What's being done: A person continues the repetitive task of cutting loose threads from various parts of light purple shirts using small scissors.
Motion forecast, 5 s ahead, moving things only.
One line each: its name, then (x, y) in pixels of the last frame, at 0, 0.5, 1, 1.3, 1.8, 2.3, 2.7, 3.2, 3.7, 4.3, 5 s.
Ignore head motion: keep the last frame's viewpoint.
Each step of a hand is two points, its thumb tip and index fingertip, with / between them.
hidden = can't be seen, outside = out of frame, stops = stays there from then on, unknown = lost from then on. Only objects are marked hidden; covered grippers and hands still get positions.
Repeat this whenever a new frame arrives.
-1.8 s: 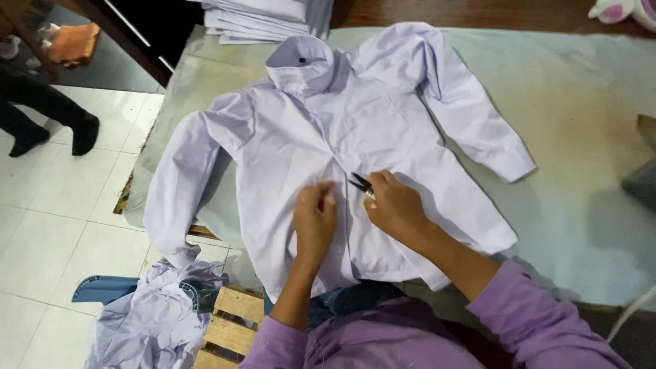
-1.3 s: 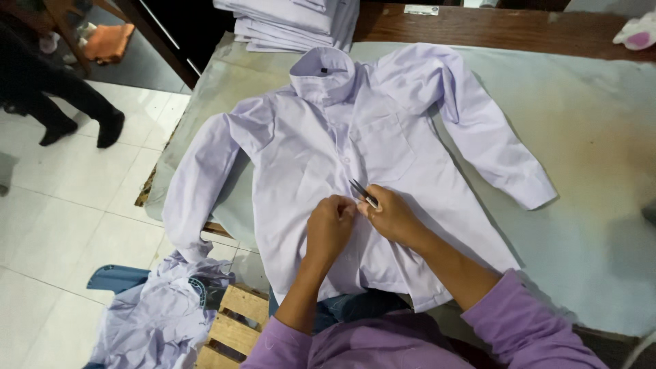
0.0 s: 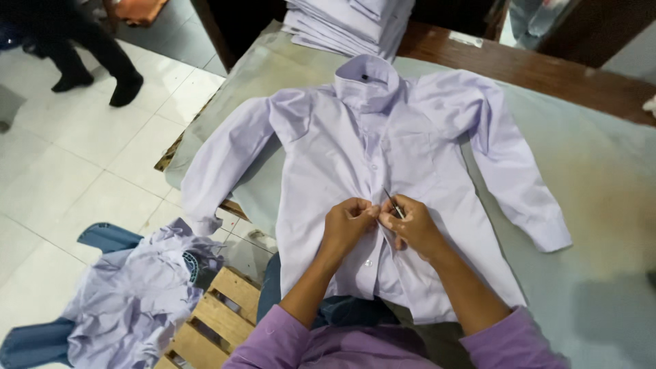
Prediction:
light purple long-sleeved shirt: (377, 182) (373, 183) (376, 179) (373, 176) (372, 184) (375, 160) (373, 159) (364, 164) (356, 176) (357, 176) (362, 170)
small thread snips: (395, 206) (395, 201) (397, 193) (399, 191) (442, 198) (498, 133) (458, 151) (405, 281) (393, 281) (379, 282) (416, 242)
left hand: (378, 210)/(375, 210) (376, 211)/(369, 211) (378, 207)/(374, 199) (378, 206)/(371, 201) (330, 199)/(328, 187) (274, 130)/(269, 131) (372, 206)/(367, 181) (334, 266)/(349, 246) (344, 264)/(356, 248) (351, 258)/(355, 262) (366, 273)/(359, 260)
right hand: (379, 215)/(382, 212) (379, 212)/(384, 210) (381, 213)/(385, 201) (379, 206)/(381, 203) (416, 202)/(426, 185) (488, 139)/(495, 142) (451, 154)/(460, 150) (391, 288)/(395, 267) (381, 322)/(379, 323) (375, 289)/(370, 292) (389, 250)/(394, 238)

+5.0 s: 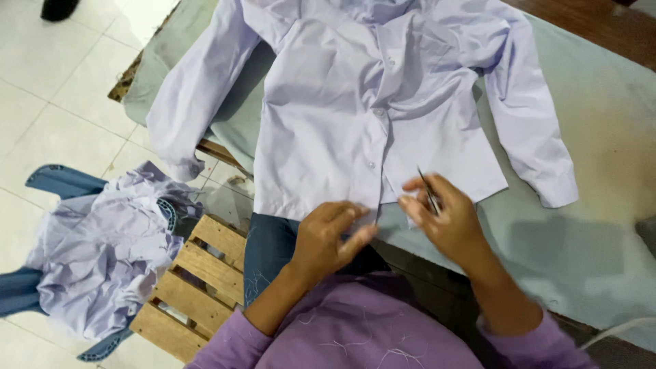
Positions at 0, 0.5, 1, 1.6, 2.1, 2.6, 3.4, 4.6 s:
light purple long-sleeved shirt: (377, 108) (376, 105) (380, 107) (388, 105) (392, 107) (381, 113) stops
small thread snips: (429, 193) (387, 152) (388, 158) (417, 142) (417, 140) (414, 151) (417, 197) (417, 199)
left hand: (376, 227)/(368, 212) (352, 174)/(360, 161) (354, 168)/(364, 160) (392, 151)/(376, 151) (398, 159)/(387, 155) (380, 155)/(383, 161) (396, 158)/(391, 170) (394, 169)/(390, 172)
right hand: (400, 202)/(404, 188) (384, 179)/(393, 155) (380, 172)/(381, 162) (408, 155)/(402, 148) (405, 146)/(400, 150) (419, 135)/(399, 162) (413, 177)/(398, 193) (412, 179)/(398, 195)

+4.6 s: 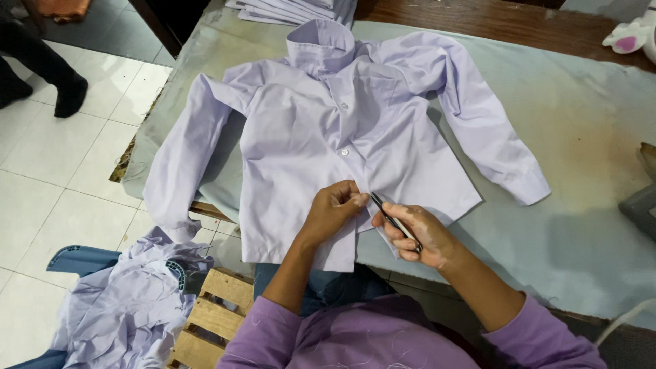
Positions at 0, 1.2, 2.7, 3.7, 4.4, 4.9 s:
small thread snips: (395, 221) (367, 182) (362, 196) (372, 185) (375, 180) (376, 180)
left hand: (369, 197)/(367, 201) (339, 183)/(350, 181) (349, 204)/(349, 205) (346, 199)/(347, 201) stops
right hand: (386, 204)/(377, 221) (365, 200)/(372, 181) (358, 206)/(357, 199) (356, 199)/(357, 198) (358, 194)/(360, 194) (353, 196)/(357, 191)

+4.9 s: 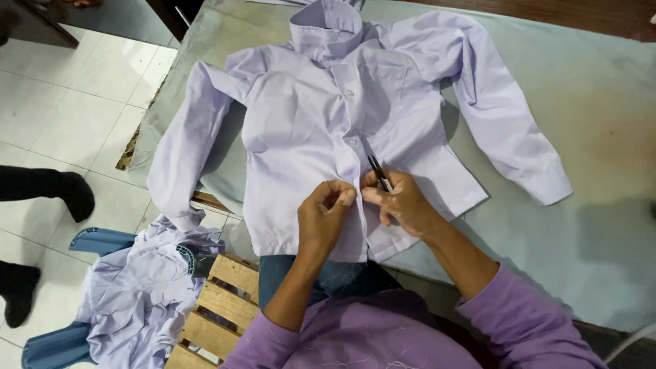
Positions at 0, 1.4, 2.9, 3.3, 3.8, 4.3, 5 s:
light purple long-sleeved shirt: (354, 135) (350, 138) (324, 183) (327, 184) (375, 140) (289, 140) (307, 140)
small thread snips: (380, 174) (383, 170) (577, 119) stops
left hand: (351, 193)/(351, 190) (356, 188)/(348, 185) (312, 80)/(277, 59) (346, 161)/(385, 126) (254, 109)/(259, 118) (206, 134)/(186, 124) (299, 222)/(314, 211)
right hand: (356, 190)/(360, 184) (357, 195)/(361, 183) (612, 251)/(605, 239) (546, 198)/(574, 171) outside (369, 175)/(347, 164) (351, 229)/(328, 210)

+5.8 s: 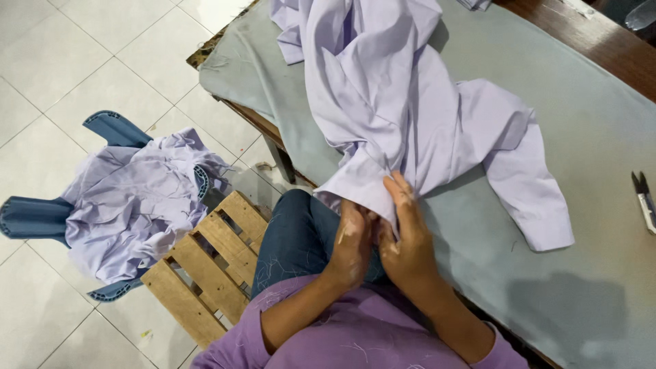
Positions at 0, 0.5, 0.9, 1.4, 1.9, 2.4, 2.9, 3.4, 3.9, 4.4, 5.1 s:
light purple long-sleeved shirt: (400, 113) (401, 108) (394, 112) (381, 118) (385, 120) (396, 116) (399, 107) (399, 103) (402, 110) (400, 112) (408, 111)
left hand: (360, 207)/(366, 173) (347, 183)/(364, 162) (382, 214)/(390, 192) (348, 207)/(373, 190) (388, 233)/(384, 194) (380, 206)/(382, 219) (364, 180)/(372, 193) (350, 176)/(376, 182) (367, 180)/(376, 184) (359, 182)/(375, 166) (362, 156)/(387, 155)
right hand: (388, 215)/(388, 180) (414, 209)/(402, 177) (391, 223)/(370, 196) (378, 236)/(353, 205) (383, 211)/(356, 201) (383, 196)/(373, 201) (384, 206)/(386, 210) (395, 216)/(390, 201) (389, 208)/(397, 233) (404, 228)/(412, 224) (400, 230)/(390, 219)

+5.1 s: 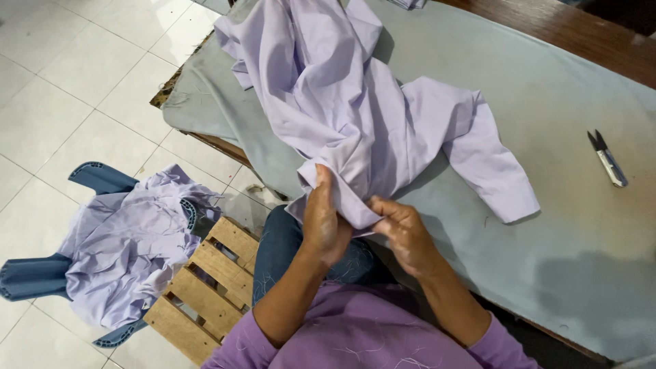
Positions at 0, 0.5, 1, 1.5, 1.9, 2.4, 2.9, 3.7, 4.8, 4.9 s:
left hand: (318, 162)/(345, 156) (331, 197)/(351, 205) (343, 175)/(354, 167) (361, 172)/(371, 195) (366, 173)/(372, 186) (342, 179)/(364, 186) (323, 160)/(353, 154) (323, 167)/(338, 167) (344, 178)/(353, 212) (376, 192)/(374, 219)
right hand: (370, 225)/(358, 216) (373, 233)/(360, 227) (383, 222)/(375, 205) (380, 222)/(369, 204) (384, 223)/(372, 205) (386, 218)/(375, 201) (371, 218)/(369, 218) (366, 228)/(373, 204) (387, 203)/(397, 170) (387, 201)/(403, 166)

